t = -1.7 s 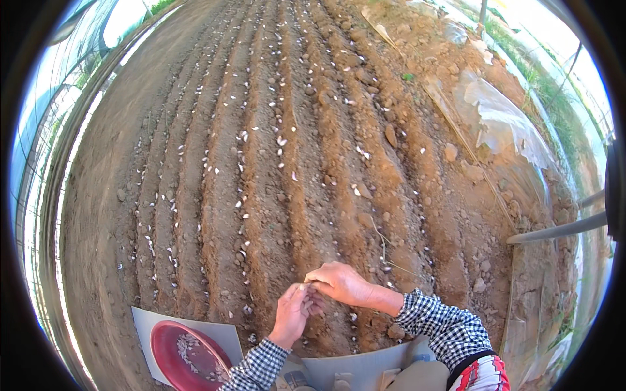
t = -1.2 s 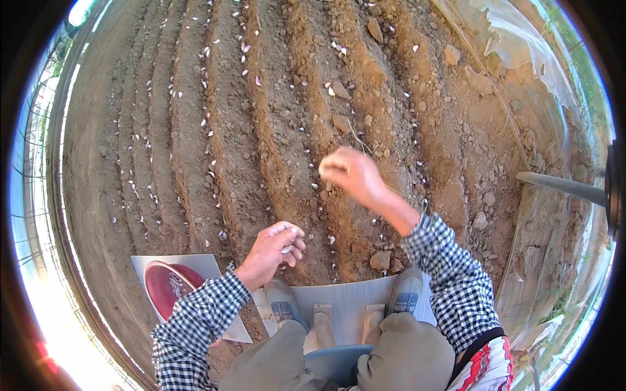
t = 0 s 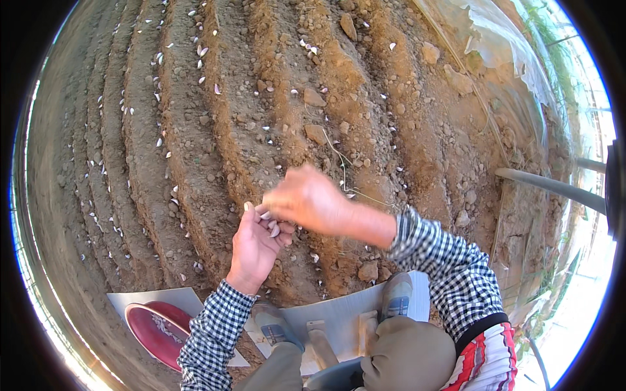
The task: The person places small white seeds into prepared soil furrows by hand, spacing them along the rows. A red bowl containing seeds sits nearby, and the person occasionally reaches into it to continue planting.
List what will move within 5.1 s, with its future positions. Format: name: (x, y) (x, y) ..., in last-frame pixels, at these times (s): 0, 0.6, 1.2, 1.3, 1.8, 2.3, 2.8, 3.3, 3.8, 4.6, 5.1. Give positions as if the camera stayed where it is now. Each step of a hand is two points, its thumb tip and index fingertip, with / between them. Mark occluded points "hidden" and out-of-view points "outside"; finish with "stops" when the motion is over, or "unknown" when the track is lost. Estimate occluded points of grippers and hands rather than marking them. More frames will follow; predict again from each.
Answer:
handful of white garlic cloves: (273, 229) (267, 246) (264, 248) (262, 248) (255, 251) (251, 250) (241, 257) (236, 257) (234, 258) (260, 215) (252, 235)
white garlic clove: (264, 212) (297, 150) (324, 104) (324, 105) (295, 91) hidden hidden hidden hidden hidden hidden
white garlic clove: hidden hidden hidden hidden hidden hidden hidden hidden hidden (267, 187) (312, 72)
left hand: (253, 204)/(275, 206) (257, 228)/(271, 229) (255, 230)/(269, 231) (253, 231)/(267, 232) (246, 233)/(260, 234) (241, 232)/(255, 233) (229, 241)/(245, 241) (223, 241)/(240, 241) (222, 242)/(237, 242) (255, 191)/(265, 195) (252, 214)/(259, 216)
right hand: (272, 210)/(271, 207) (323, 88)/(324, 90) (324, 105)/(323, 104) (324, 105)/(325, 105) (299, 94)/(305, 89) (326, 84)/(324, 83) (263, 92)/(262, 91) (272, 104)/(274, 105) (276, 89)/(276, 85) (273, 189)/(271, 183) (314, 73)/(312, 75)

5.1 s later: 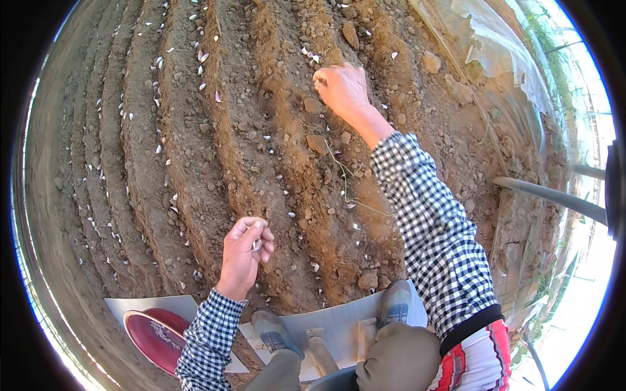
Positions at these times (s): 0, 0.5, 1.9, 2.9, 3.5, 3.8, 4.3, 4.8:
handful of white garlic cloves: (257, 243) (277, 243) (312, 236) (235, 333) (208, 363) (212, 347) (221, 312) (236, 267)
left hand: (257, 223)/(264, 225) (272, 226)/(284, 215) (317, 221)/(320, 209) (183, 307)/(191, 300) (199, 354)/(200, 346) (164, 372)/(163, 363) (185, 312)/(184, 304) (231, 257)/(230, 256)
right hand: (321, 83)/(319, 84) (295, 203)/(297, 199) (389, 104)/(387, 104) (434, 261)/(433, 258) (435, 312)/(432, 310) (478, 290)/(474, 284) (227, 324)/(220, 309) (241, 263)/(239, 256)

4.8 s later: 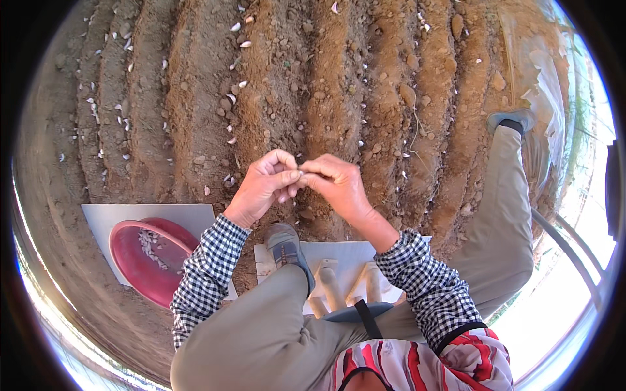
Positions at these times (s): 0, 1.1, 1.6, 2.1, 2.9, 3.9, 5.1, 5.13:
white garlic clove: hidden hidden hidden hidden (231, 127) (259, 119) hidden hidden
left hand: (294, 168)/(292, 166) (283, 139)/(311, 140) (280, 146)/(294, 140) (274, 203)/(281, 200) (231, 131)/(229, 122) (259, 126)/(257, 121) (246, 51)/(248, 46) (247, 50)/(249, 45)
right hand: (304, 177)/(302, 169) (307, 175)/(307, 163) (312, 102)/(313, 95) (308, 167)/(306, 164) (308, 188)/(306, 183) (309, 69)/(308, 66) (320, 53)/(321, 50) (319, 54)/(319, 50)

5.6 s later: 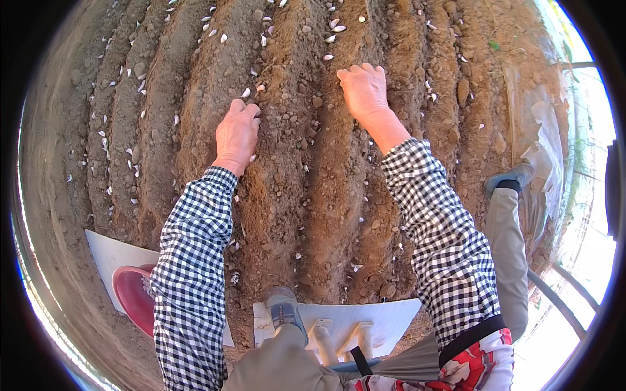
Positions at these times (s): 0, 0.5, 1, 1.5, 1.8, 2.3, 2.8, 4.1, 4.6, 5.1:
white garlic clove: hidden (245, 122) (251, 117) (283, 161) (280, 149) (341, 114) (385, 96) hidden hidden hidden
white garlic clove: (328, 58) (328, 58) (328, 58) (328, 58) (328, 58) (328, 58) (328, 58) (328, 58) (361, 51) hidden
left hand: (254, 123)/(254, 112) (242, 124)/(239, 120) (248, 123)/(244, 122) (280, 164)/(288, 166) (280, 154)/(285, 155) (292, 156)/(289, 143) (215, 131)/(209, 102) (325, 170)/(323, 139) (326, 174)/(324, 142) (325, 176)/(323, 144)
right hand: (341, 82)/(344, 84) (307, 96)/(308, 96) (271, 78)/(274, 76) (321, 87)/(324, 86) (309, 105)/(313, 104) (346, 115)/(340, 114) (390, 99)/(392, 97) (373, 100)/(376, 101) (362, 57)/(365, 62) (369, 76)/(369, 76)

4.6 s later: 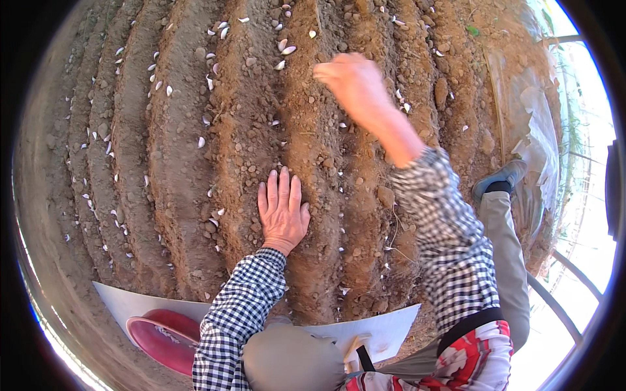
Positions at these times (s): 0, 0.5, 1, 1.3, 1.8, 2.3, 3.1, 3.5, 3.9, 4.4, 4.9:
white garlic clove: (280, 65) (280, 65) (288, 75) (289, 90) hidden hidden hidden hidden hidden hidden hidden
white garlic clove: (289, 50) (289, 50) (289, 50) (289, 50) (289, 50) (310, 49) hidden hidden hidden hidden hidden
pale pink garlic clove: (283, 45) (283, 45) (283, 45) (283, 45) (283, 45) (283, 45) (283, 45) (283, 45) (283, 52) (279, 67) hidden
right hand: (322, 78)/(326, 81) (334, 97)/(333, 96) (291, 77)/(289, 71) (291, 93)/(287, 89) (283, 94)/(286, 95) (315, 58)/(316, 55) (345, 87)/(346, 81) (320, 62)/(316, 55) (289, 53)/(285, 48) (284, 70)/(280, 65) (284, 62)/(290, 59)

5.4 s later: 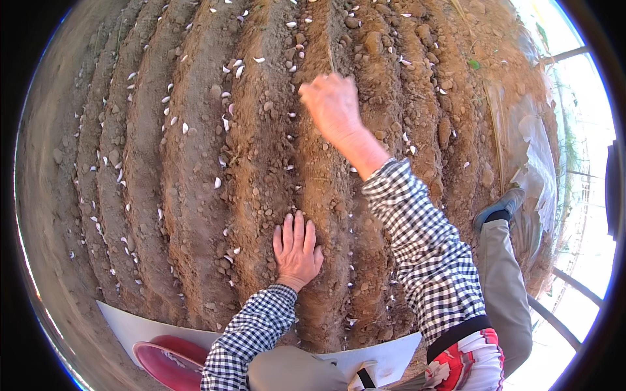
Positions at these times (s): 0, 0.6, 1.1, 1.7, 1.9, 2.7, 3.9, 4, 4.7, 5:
left hand: (317, 249)/(310, 221) (315, 249)/(309, 220) (308, 247)/(304, 219) stops
right hand: (311, 102)/(312, 99) (355, 108)/(357, 107) (410, 144)/(415, 142) (412, 124)/(411, 125) (401, 129)/(406, 130) (404, 149)/(409, 147) (402, 137)/(404, 140) (402, 136)/(403, 138) (412, 104)/(411, 107) (406, 102)/(403, 105)

